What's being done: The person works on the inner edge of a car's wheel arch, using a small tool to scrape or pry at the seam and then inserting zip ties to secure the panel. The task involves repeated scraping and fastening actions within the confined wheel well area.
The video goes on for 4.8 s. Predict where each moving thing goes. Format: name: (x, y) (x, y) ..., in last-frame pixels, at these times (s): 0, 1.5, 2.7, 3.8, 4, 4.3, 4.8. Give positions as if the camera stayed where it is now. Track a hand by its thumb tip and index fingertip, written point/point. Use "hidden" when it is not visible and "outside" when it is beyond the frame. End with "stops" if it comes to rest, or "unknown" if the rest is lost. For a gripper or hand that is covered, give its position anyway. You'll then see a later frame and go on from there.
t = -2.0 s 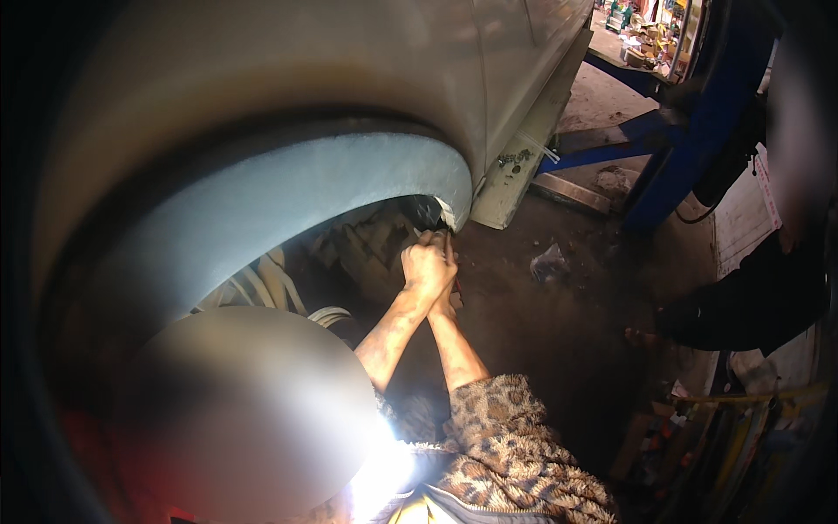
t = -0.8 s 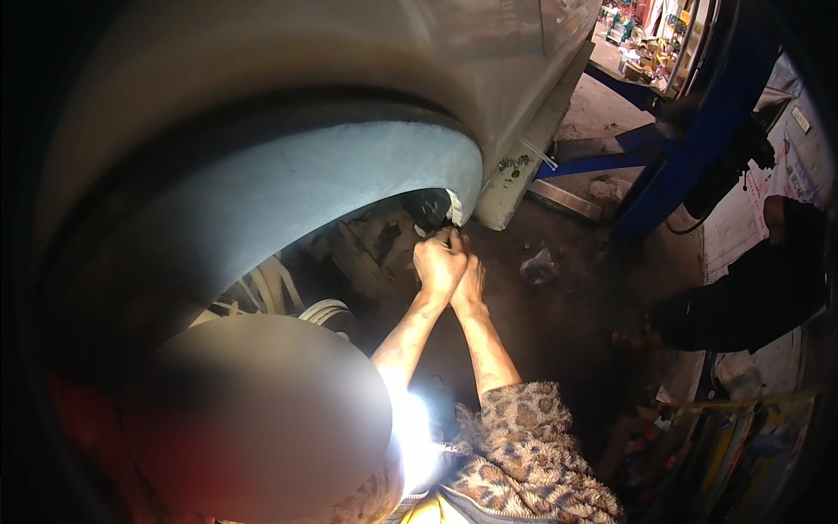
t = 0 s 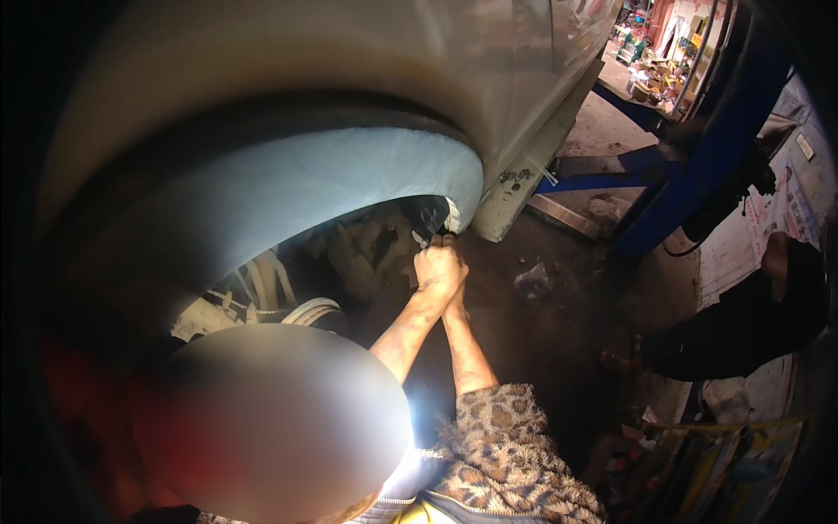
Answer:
right hand: (439, 256)/(442, 249) (427, 248)/(448, 236) (424, 239)/(441, 232) (449, 252)/(458, 258) (450, 250)/(457, 255) (452, 247)/(458, 251) (444, 247)/(456, 246)

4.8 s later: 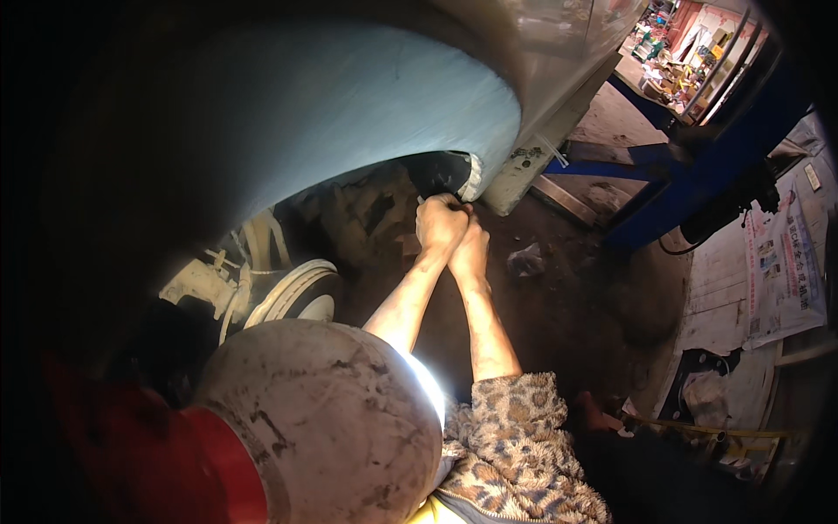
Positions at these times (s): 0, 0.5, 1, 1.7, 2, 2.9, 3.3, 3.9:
left hand: (465, 206)/(458, 207) (469, 208)/(459, 213) (460, 204)/(459, 211) (454, 211)/(458, 195) (453, 210)/(458, 199) (440, 207)/(444, 208) (449, 207)/(445, 206) (451, 205)/(456, 214)

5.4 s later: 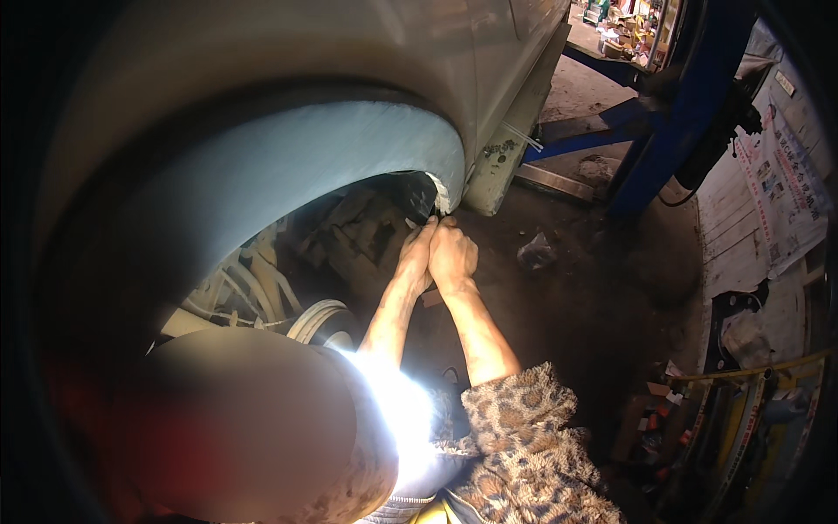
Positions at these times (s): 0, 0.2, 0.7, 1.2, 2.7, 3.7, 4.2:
small yellow-handled tool: (441, 216) (439, 218) (442, 218) (451, 237) (445, 224) (420, 247) (420, 255)
left hand: (434, 218)/(449, 221) (434, 220)/(449, 222) (440, 219)/(443, 225) (441, 243)/(451, 248) (446, 231)/(445, 236) (399, 243)/(408, 245) (408, 244)/(421, 247)
right hand: (440, 227)/(452, 226) (440, 226)/(451, 229) (435, 236)/(447, 230) (447, 250)/(454, 254) (435, 233)/(443, 237) (443, 229)/(426, 235) (450, 230)/(438, 232)

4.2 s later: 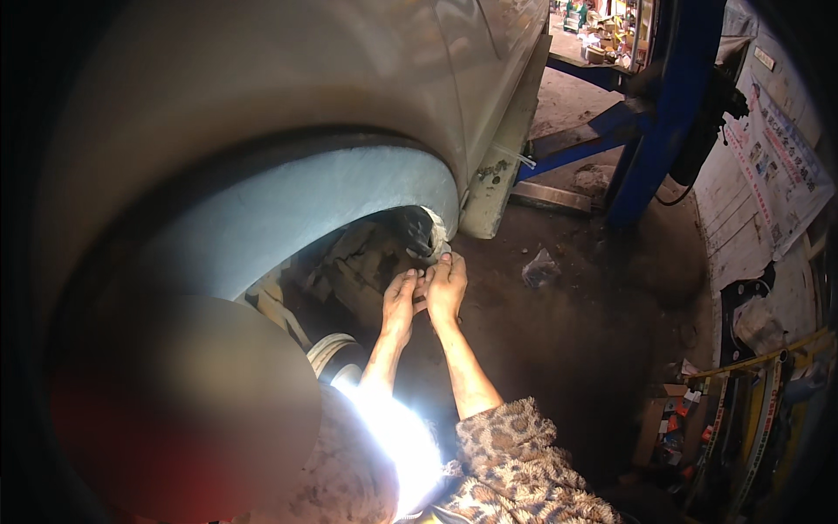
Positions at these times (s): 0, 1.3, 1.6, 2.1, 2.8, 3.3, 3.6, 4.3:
small yellow-handled tool: (422, 282) (441, 257) (444, 252) (435, 250) (437, 266) (433, 257) stops
left hand: (410, 271)/(422, 273) (411, 276)/(427, 279) (416, 271)/(440, 270) (427, 262)/(408, 256) (432, 272)/(454, 264) (422, 264)/(442, 260) stops
right hand: (449, 255)/(437, 257) (439, 257)/(438, 264) (438, 253)/(437, 266) (431, 247)/(422, 251) (444, 259)/(451, 257) (435, 258)/(445, 259) stops

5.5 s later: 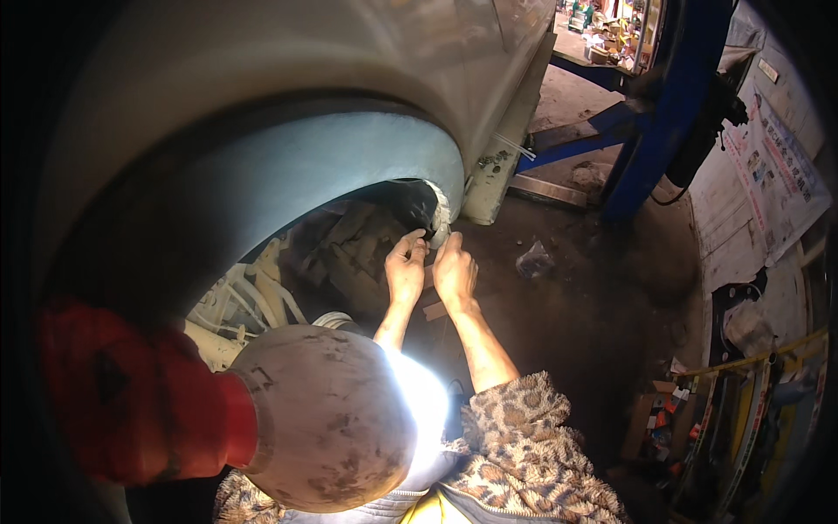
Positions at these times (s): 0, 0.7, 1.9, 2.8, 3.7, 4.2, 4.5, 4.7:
small yellow-handled tool: (441, 246) (442, 237) (465, 252) (479, 189) stops
white zip tie: hidden hidden hidden hidden (512, 159) (514, 257) (490, 285) (464, 300)
left hand: (420, 239)/(424, 232) (430, 238)/(434, 230) (448, 245)/(444, 221) (447, 249)/(433, 241) (454, 297)/(454, 291) (509, 234)/(503, 236) (475, 256)/(483, 253) (451, 275)/(458, 272)
right hand: (443, 243)/(451, 246) (443, 240)/(454, 242) (465, 253)/(464, 260) (477, 203)/(479, 191) (523, 169)/(521, 173) (547, 289)/(544, 293) (521, 314)/(517, 320) (481, 318)/(473, 324)

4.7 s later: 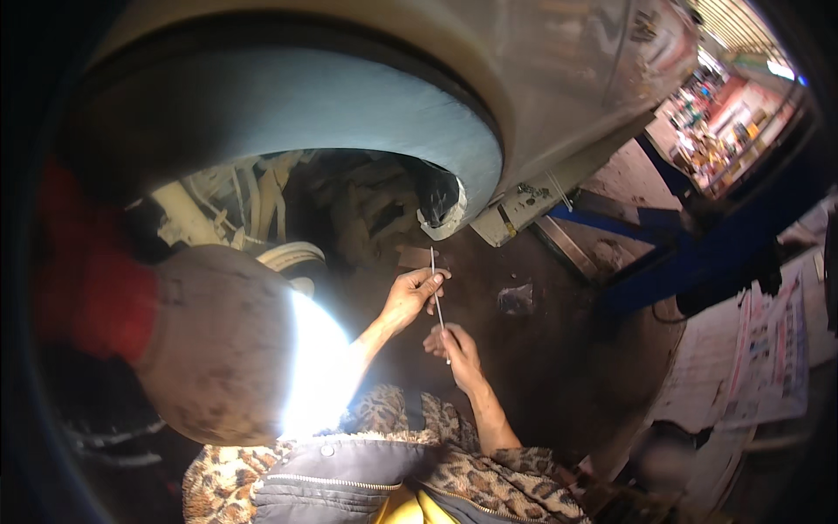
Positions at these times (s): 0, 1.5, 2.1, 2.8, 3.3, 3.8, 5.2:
white zip tie: (439, 307) (451, 288) (449, 282) (455, 273) (453, 274) (455, 270) (462, 235)
left hand: (441, 277)/(449, 279) (452, 240)/(461, 221) (449, 232)/(462, 223) (460, 229)/(470, 231) (455, 230)/(463, 220) (452, 228)/(463, 221) (460, 215)/(458, 220)
right hand: (444, 331)/(435, 332) (457, 271)/(452, 270) (460, 258)/(453, 261) (455, 256)/(457, 261) (461, 239)/(461, 247) (459, 240)/(462, 250) (463, 239)/(469, 248)

